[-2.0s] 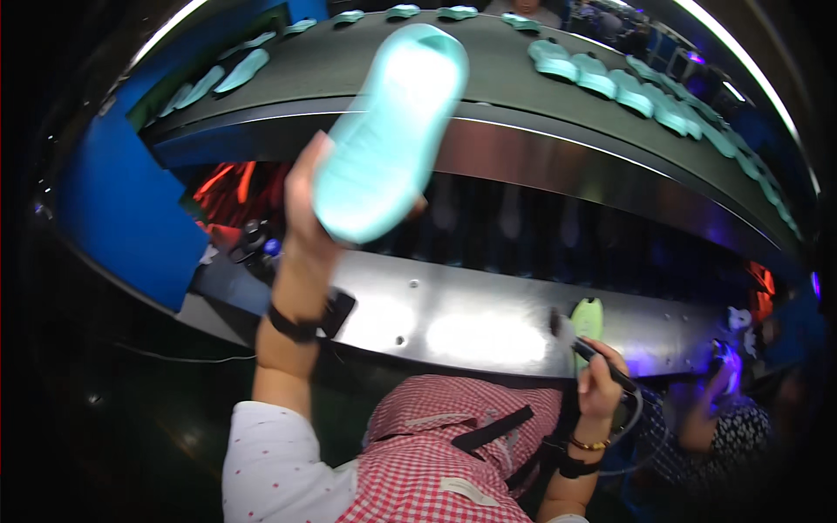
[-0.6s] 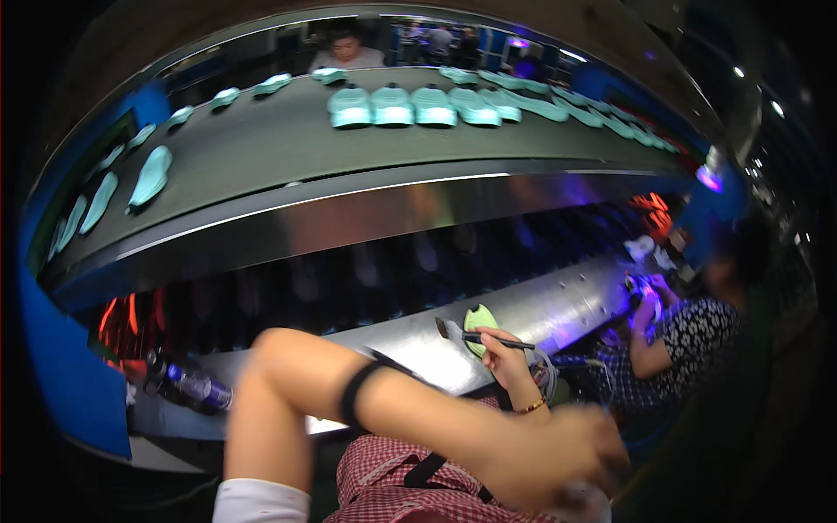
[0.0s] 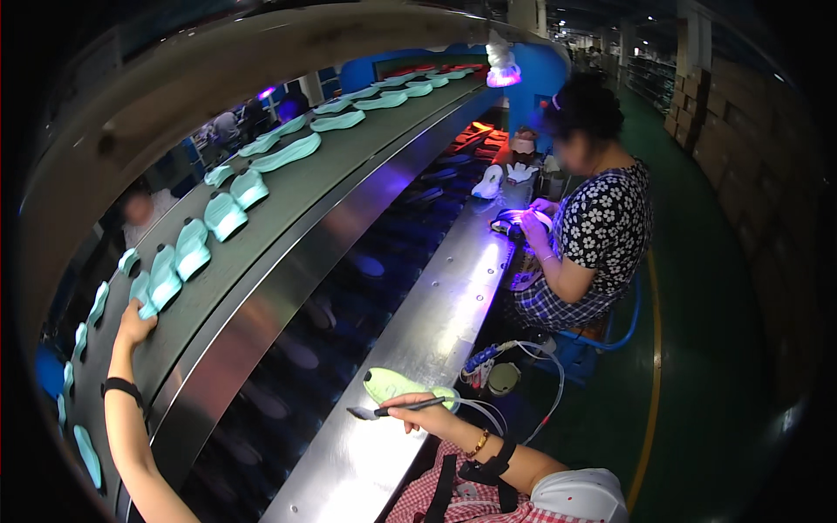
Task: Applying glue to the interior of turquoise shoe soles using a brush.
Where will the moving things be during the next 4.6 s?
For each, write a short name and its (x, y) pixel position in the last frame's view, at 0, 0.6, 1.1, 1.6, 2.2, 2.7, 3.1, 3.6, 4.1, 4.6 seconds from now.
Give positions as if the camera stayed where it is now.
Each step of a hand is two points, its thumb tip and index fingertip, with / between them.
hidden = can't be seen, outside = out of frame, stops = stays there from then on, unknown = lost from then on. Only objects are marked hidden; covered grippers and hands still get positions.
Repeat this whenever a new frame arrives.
black-handled glue brush: (396, 408) (404, 405) (398, 406) (381, 464) (341, 463) (346, 478) (363, 497) (355, 477) (360, 492) (370, 487)
turquoise shoe sole: (144, 294) (181, 280) (169, 427) (341, 484) (359, 491) (348, 499) (343, 499) (343, 497) (309, 501) (288, 500)
left hand: (152, 323)/(141, 307) (177, 303)/(169, 302) (200, 481)/(189, 459) (348, 506)/(357, 482) (318, 496)/(343, 466) (302, 500)/(332, 472) (296, 506)/(310, 480) (294, 502)/(315, 475) (276, 516)/(293, 474) (253, 518)/(263, 473)
right hand: (392, 413)/(383, 408) (400, 409)/(391, 404) (395, 414)/(387, 405) (383, 468)/(370, 463) (336, 470)/(330, 463) (343, 486)/(332, 477) (360, 516)/(345, 509) (350, 496)/(337, 487) (367, 500)/(348, 493) (379, 497)/(361, 486)

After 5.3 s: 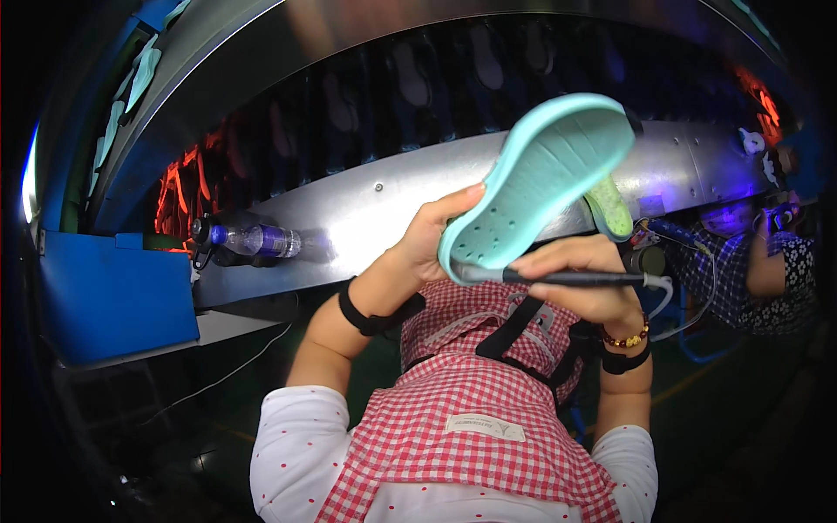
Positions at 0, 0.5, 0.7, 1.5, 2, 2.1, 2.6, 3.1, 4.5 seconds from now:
black-handled glue brush: (543, 277) (580, 270) (600, 260) (556, 311) (556, 285) (549, 289) (556, 284) (563, 254) (572, 252)
turquoise shoe sole: (536, 186) (522, 240) (506, 233) (459, 215) (464, 199) (460, 186) (455, 178) (441, 160) (509, 106)
left hand: (473, 184)/(516, 187) (477, 208)/(502, 230) (449, 197)/(484, 216) (390, 175)/(472, 161) (385, 172)/(456, 130) (380, 158)/(450, 116) (360, 169)/(456, 128) (331, 148)/(453, 108) (423, 139)/(478, 116)
right hand: (539, 292)/(529, 270) (579, 287)/(567, 272) (585, 288)/(576, 268) (538, 313)/(531, 294) (522, 295)/(517, 275) (523, 310)/(515, 294) (544, 299)/(539, 275) (554, 279)/(551, 253) (557, 276)/(551, 252)

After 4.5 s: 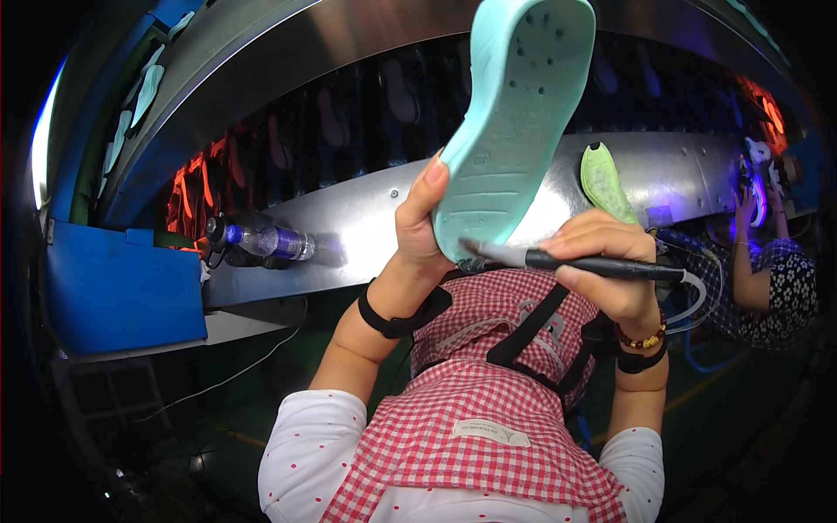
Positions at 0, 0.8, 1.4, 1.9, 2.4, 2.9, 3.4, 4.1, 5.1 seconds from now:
black-handled glue brush: (569, 263) (599, 289) (556, 253) (567, 230) (566, 223) (550, 204) (527, 256) (647, 231) (611, 216)
turquoise shoe sole: (513, 128) (529, 231) (526, 208) (520, 191) (511, 189) (501, 203) (489, 193) (433, 126) (161, 63)
left hand: (433, 159)/(485, 136) (511, 209)/(524, 219) (485, 187)/(516, 198) (476, 182)/(512, 186) (470, 181)/(507, 183) (477, 199)/(507, 198) (450, 188)/(488, 190) (338, 165)/(403, 123) outside
right hand: (555, 284)/(549, 263) (579, 294)/(561, 286) (564, 265)/(550, 242) (561, 234)/(555, 218) (560, 226)/(557, 208) (547, 205)/(552, 182) (531, 258)/(519, 234) (685, 249)/(659, 214) (609, 219)/(609, 204)

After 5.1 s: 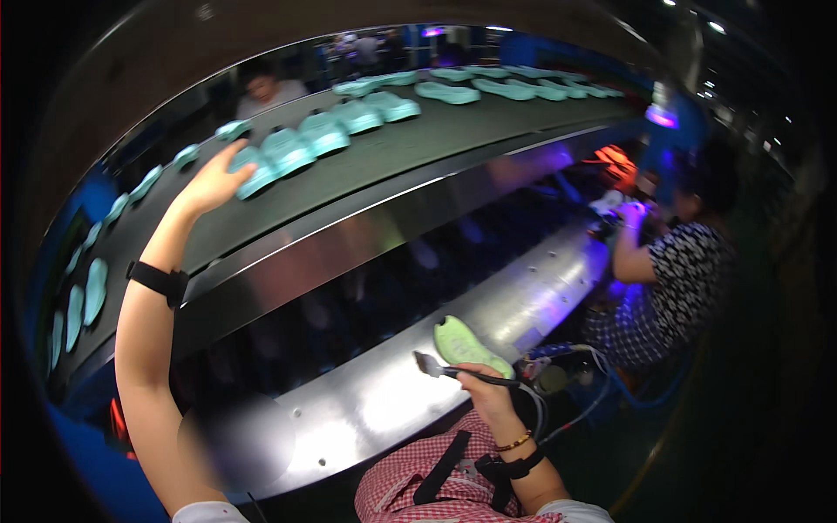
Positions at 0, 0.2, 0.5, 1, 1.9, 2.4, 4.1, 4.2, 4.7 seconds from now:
black-handled glue brush: (464, 374) (471, 375) (470, 372) (464, 365) (410, 414) (412, 440) (422, 436) (425, 441) (436, 454)
turquoise shoe sole: (252, 170) (254, 168) (220, 251) (344, 406) (358, 410) (332, 401) (386, 414) (383, 416) (331, 408)
left hand: (253, 176)/(241, 151) (247, 194)/(234, 186) (178, 265)/(180, 259) (298, 402)/(353, 392) (315, 395)/(368, 380) (288, 393)/(345, 368) (342, 404)/(374, 407) (342, 405)/(373, 407) (263, 386)/(312, 382)
right hand: (463, 378)/(460, 366) (469, 380)/(466, 368) (469, 375)/(464, 365) (467, 367)/(461, 357) (407, 423)/(398, 413) (405, 448)/(388, 434) (429, 451)/(414, 442) (429, 454)/(415, 445) (439, 466)/(425, 453)

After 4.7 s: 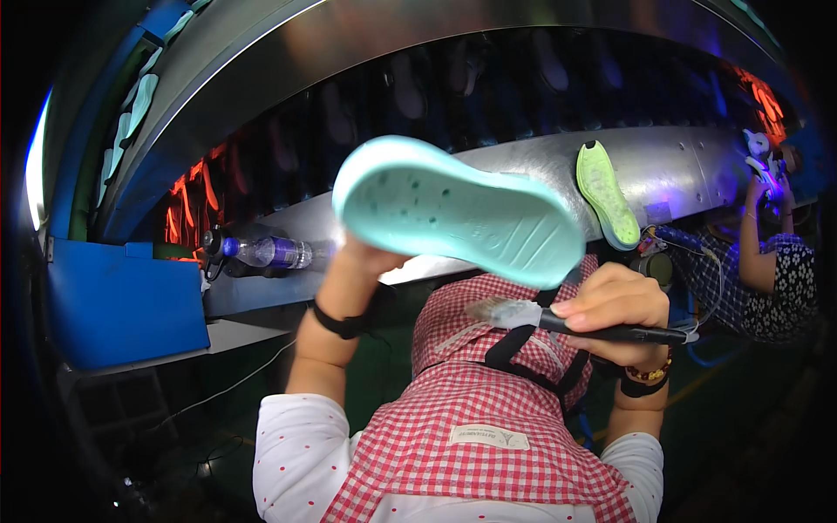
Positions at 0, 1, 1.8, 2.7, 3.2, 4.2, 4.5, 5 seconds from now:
black-handled glue brush: (575, 324) (558, 256) (543, 245) (561, 275) (579, 297) (610, 227) (571, 193) (589, 221)
turquoise shoe sole: (458, 212) (458, 208) (478, 157) (516, 143) (519, 223) (418, 125) (148, 60) (157, 77)
left hand: (361, 165)/(433, 169) (373, 184)/(459, 153) (408, 185)/(477, 150) (435, 141)/(498, 142) (497, 198)/(515, 211) (335, 157)/(394, 131) (130, 103)/(151, 53) outside
right hand: (568, 339)/(567, 319) (548, 268)/(541, 242) (544, 257)/(537, 235) (558, 297)/(551, 274) (571, 298)/(552, 288) (623, 242)/(606, 212) (593, 197)/(576, 180) (587, 229)/(586, 209)

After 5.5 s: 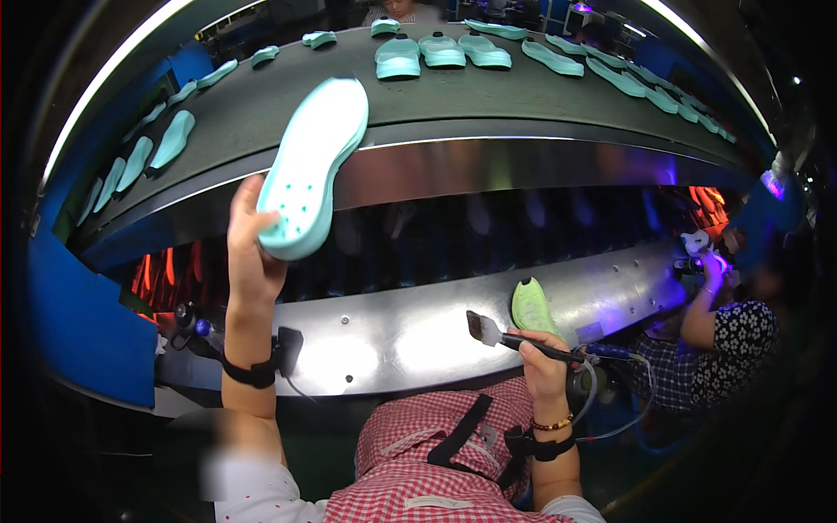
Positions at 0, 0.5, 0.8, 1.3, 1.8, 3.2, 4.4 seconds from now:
black-handled glue brush: (523, 344) (481, 354) (468, 326) (479, 368) (463, 412) (475, 399) (482, 374)
turquoise shoe sole: (314, 165) (427, 359) (436, 364) (417, 352) (396, 333) (470, 345) (409, 336)
left hand: (271, 205)/(274, 175) (373, 331)/(439, 332) (393, 335)/(448, 336) (371, 320)/(433, 322) (340, 309)/(424, 302) (425, 337)/(459, 339) (370, 301)/(432, 303)
right hand: (523, 347)/(521, 333) (480, 358)/(476, 346) (460, 325)/(460, 315) (468, 376)/(464, 359) (462, 426)/(449, 410) (478, 414)/(467, 401) (478, 381)/(474, 364)

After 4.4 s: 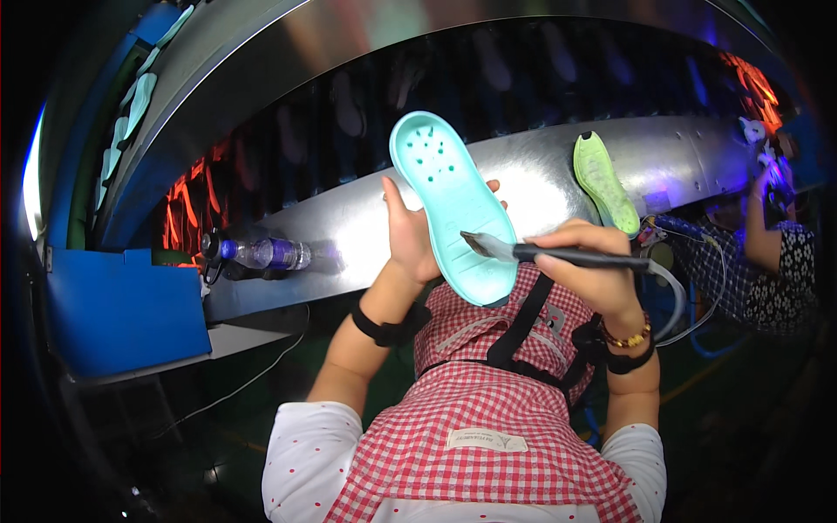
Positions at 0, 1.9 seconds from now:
black-handled glue brush: (549, 254) (523, 263)
turquoise shoe sole: (454, 209) (464, 139)
left hand: (399, 173)/(477, 164) (396, 179)/(464, 149)
right hand: (544, 264)/(539, 241) (520, 274)/(510, 255)

